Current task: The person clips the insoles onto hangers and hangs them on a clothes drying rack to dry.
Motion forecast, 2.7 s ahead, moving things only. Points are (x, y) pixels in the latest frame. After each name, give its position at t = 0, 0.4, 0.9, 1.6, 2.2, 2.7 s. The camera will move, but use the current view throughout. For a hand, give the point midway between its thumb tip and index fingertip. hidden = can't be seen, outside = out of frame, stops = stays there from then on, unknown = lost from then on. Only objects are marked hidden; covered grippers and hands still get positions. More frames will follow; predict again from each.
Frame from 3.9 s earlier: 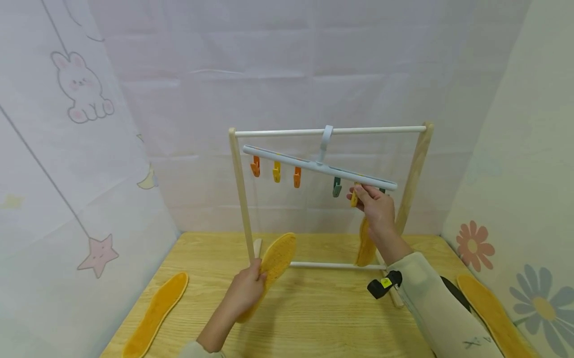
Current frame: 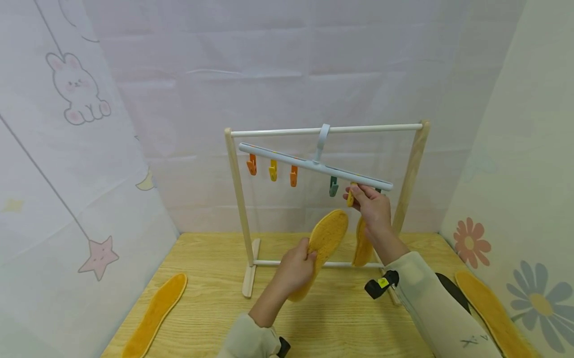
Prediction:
yellow fleece insole: (319, 251) (321, 251) (324, 250) (328, 247) (331, 246) (335, 244)
left hand: (321, 252) (323, 251) (326, 250) (331, 247) (334, 247) (339, 244)

